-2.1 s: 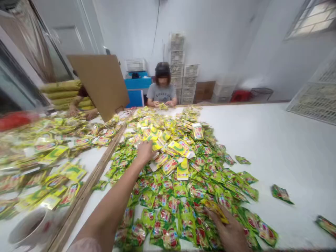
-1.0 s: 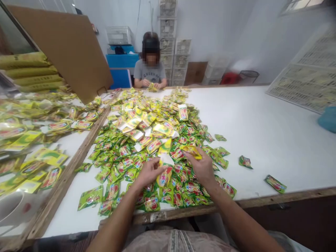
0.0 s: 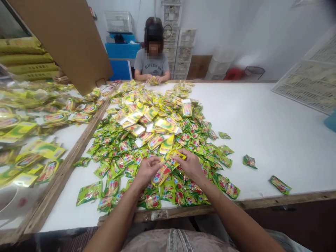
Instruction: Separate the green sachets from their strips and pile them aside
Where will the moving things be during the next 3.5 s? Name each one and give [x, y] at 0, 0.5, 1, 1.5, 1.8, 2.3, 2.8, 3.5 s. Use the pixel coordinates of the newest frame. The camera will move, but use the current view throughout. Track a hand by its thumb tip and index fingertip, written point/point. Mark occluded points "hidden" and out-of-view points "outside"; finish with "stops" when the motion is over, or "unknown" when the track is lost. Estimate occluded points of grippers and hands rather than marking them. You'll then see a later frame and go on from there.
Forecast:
bunch of small yellow sachets: [177, 156] [170, 158] [168, 161] [167, 163] [167, 162] hidden hidden hidden
left hand: [166, 163]/[164, 162] [165, 164]/[165, 162] [166, 164]/[165, 162] [165, 165]/[165, 164] [165, 163]/[164, 162] [169, 167]/[168, 163] [169, 168]/[168, 168] [167, 166]/[169, 166]
right hand: [171, 155]/[174, 156] [167, 158]/[169, 159] [169, 160]/[170, 161] [168, 165]/[168, 167] [166, 163]/[168, 165] [167, 157]/[170, 159] [167, 166]/[168, 168] [167, 158]/[168, 159]

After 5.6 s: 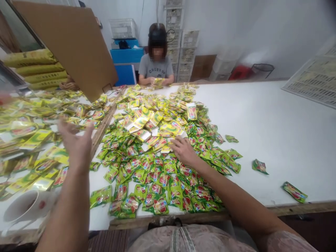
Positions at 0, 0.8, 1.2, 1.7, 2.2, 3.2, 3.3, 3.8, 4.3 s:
yellow snack box: hidden [153, 162] [162, 169] [164, 165] [164, 161] [164, 168] [164, 168] [162, 171] [164, 167]
right hand: [177, 149]/[168, 146] [172, 153]/[169, 152] [171, 152]/[176, 152] [171, 144]/[173, 150] [184, 126]/[180, 123] [168, 153]/[171, 152] [170, 155]/[172, 149] [170, 159]/[173, 154] [170, 157]/[172, 153]

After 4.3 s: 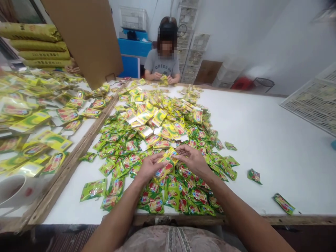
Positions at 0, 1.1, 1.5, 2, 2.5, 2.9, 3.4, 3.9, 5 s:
yellow snack box: [165, 167] [155, 159] hidden hidden hidden hidden hidden hidden hidden
yellow snack box: hidden hidden hidden [165, 163] [165, 160] [165, 167] [167, 167] [164, 169] [165, 172]
small yellow sachet: hidden hidden hidden hidden [182, 139] [178, 153] [176, 156] hidden hidden
left hand: [169, 163]/[167, 155] [158, 157]/[156, 158] [119, 122]/[97, 111] [168, 157]/[164, 154] [167, 155]/[164, 154] [170, 158]/[167, 158] [171, 161]/[168, 159] [170, 160]/[166, 158] [174, 164]/[173, 159]
right hand: [172, 157]/[174, 153] [164, 154]/[164, 144] [180, 134]/[183, 129] [178, 129]/[176, 127] [185, 132]/[183, 133] [180, 155]/[183, 158] [180, 159]/[183, 160] [189, 163]/[194, 167] [177, 161]/[178, 162]

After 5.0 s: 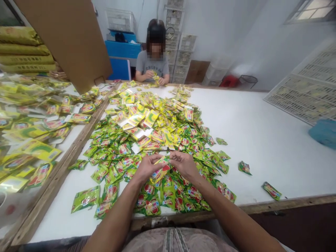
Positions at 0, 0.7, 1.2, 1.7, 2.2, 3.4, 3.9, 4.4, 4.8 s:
yellow snack box: [160, 172] [164, 172] [162, 165] [48, 111] hidden hidden hidden hidden hidden
small green sachet: hidden hidden hidden hidden hidden hidden hidden [187, 165] [178, 168]
left hand: [168, 163]/[168, 159] [169, 163]/[171, 164] [169, 165]/[167, 168] [104, 108]/[77, 90] [166, 149]/[173, 147] [170, 166]/[167, 161] [167, 164]/[164, 159] [169, 166]/[166, 161] [168, 164]/[166, 158]
right hand: [171, 161]/[173, 161] [168, 167]/[171, 152] [165, 158]/[164, 147] [174, 144]/[172, 134] [188, 151]/[188, 148] [193, 152]/[192, 145] [192, 158]/[193, 155] [187, 163]/[187, 160] [182, 164]/[185, 164]

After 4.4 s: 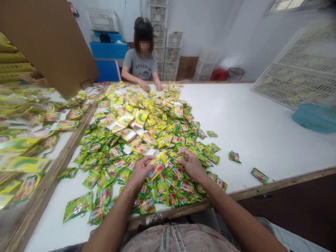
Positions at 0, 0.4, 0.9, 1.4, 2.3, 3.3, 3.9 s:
yellow snack box: [156, 167] [155, 166] [157, 167] [160, 170] [154, 167] [158, 172] [156, 177]
small green sachet: [177, 161] [169, 165] [168, 162] [169, 165] hidden hidden hidden
left hand: [159, 165]/[156, 160] [158, 163]/[156, 157] [164, 162]/[165, 170] [162, 165]/[165, 166] [155, 164]/[150, 166] [161, 172]/[155, 169] [160, 169]/[155, 165]
right hand: [176, 159]/[177, 156] [172, 161]/[175, 160] [169, 162]/[168, 156] [173, 161]/[176, 171] [166, 160]/[168, 159] [164, 164]/[168, 162] [161, 164]/[160, 157]

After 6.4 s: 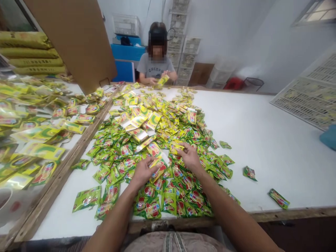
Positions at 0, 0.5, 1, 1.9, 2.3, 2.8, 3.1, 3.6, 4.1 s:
yellow snack box: [158, 168] [165, 174] [165, 172] [164, 169] [164, 172] [163, 173] [161, 171] stops
small yellow sachet: [177, 148] [176, 154] [174, 162] hidden hidden hidden hidden hidden hidden
small green sachet: hidden hidden hidden [187, 156] [178, 164] [172, 163] hidden hidden hidden
left hand: [162, 165]/[159, 163] [166, 169]/[165, 166] [167, 169]/[165, 164] [164, 167]/[163, 162] [165, 170]/[164, 164] [164, 169]/[163, 163] [165, 167]/[163, 160] [166, 168]/[164, 160] [162, 165]/[161, 158]
right hand: [174, 149]/[174, 147] [170, 160]/[172, 156] [185, 167]/[179, 157] [186, 158]/[184, 155] [177, 165]/[174, 165] [173, 163]/[169, 158] [170, 161]/[174, 154] [172, 161]/[168, 154] [164, 166]/[165, 156]

